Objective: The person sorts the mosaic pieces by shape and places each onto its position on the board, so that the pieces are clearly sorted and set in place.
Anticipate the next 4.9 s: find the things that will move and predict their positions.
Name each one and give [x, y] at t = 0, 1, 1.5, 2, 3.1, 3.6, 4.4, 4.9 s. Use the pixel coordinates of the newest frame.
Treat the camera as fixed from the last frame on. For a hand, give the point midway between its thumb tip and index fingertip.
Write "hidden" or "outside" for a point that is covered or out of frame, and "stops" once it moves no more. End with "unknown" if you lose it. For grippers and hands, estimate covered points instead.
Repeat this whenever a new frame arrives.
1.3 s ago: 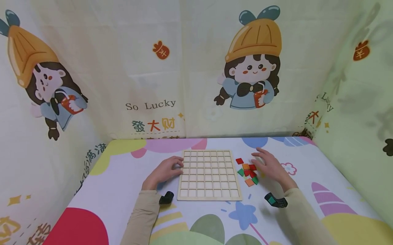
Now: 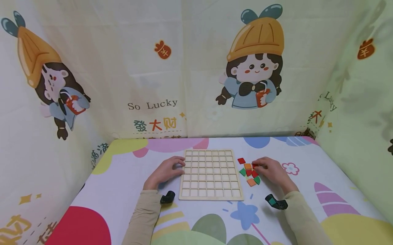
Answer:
red square tile: [255, 166] [252, 159] [239, 156] [221, 157] [204, 161] stops
right hand: [255, 167] [251, 161] [238, 159] [219, 160] [202, 163] stops

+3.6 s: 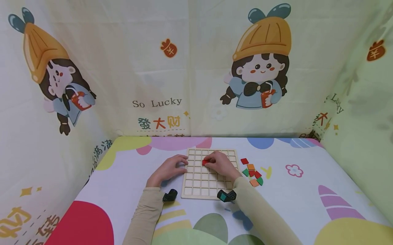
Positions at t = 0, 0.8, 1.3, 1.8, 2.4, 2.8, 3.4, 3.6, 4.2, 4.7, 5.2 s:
right hand: [204, 164] [203, 164] [203, 164] [203, 164] [209, 161] [221, 162] [242, 165] [247, 164] [253, 167] stops

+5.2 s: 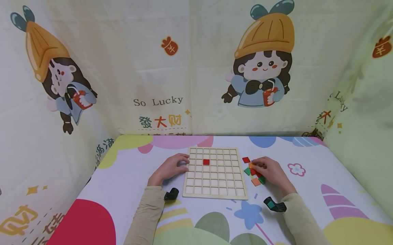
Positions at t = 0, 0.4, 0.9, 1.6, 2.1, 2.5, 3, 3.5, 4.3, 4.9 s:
orange square tile: [251, 165] [251, 166] [253, 165] [256, 163] [252, 157] [245, 154] [229, 156] [221, 158] [214, 161] [213, 161]
right hand: [254, 166] [253, 166] [253, 165] [255, 165] [253, 159] [244, 158] [228, 157] [220, 159] [212, 163] [212, 163]

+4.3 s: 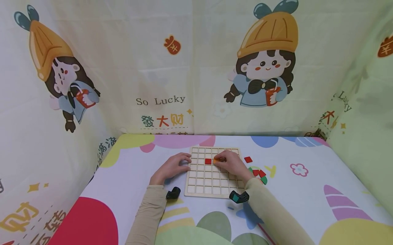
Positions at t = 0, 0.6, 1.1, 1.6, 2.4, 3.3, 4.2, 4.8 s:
right hand: [214, 162] [213, 162] [213, 163] [213, 162] [214, 161] [236, 161] [263, 174] [264, 183]

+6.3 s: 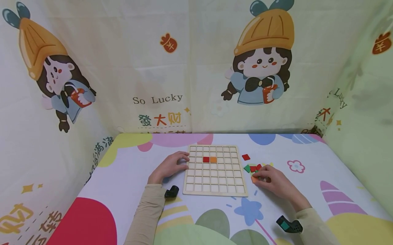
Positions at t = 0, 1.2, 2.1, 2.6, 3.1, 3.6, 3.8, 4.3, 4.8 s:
peach square tile: [254, 179] [254, 176] [253, 173] [247, 168] [237, 163] [225, 159] [222, 160] stops
right hand: [255, 181] [254, 178] [254, 174] [248, 170] [235, 164] [224, 161] [221, 161] stops

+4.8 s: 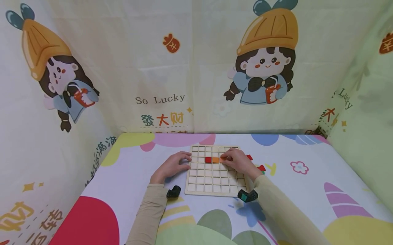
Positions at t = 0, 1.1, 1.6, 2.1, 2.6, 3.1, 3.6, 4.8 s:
right hand: [221, 161] [220, 161] [220, 161] [220, 161] [221, 161] [228, 160] [249, 157] [251, 157]

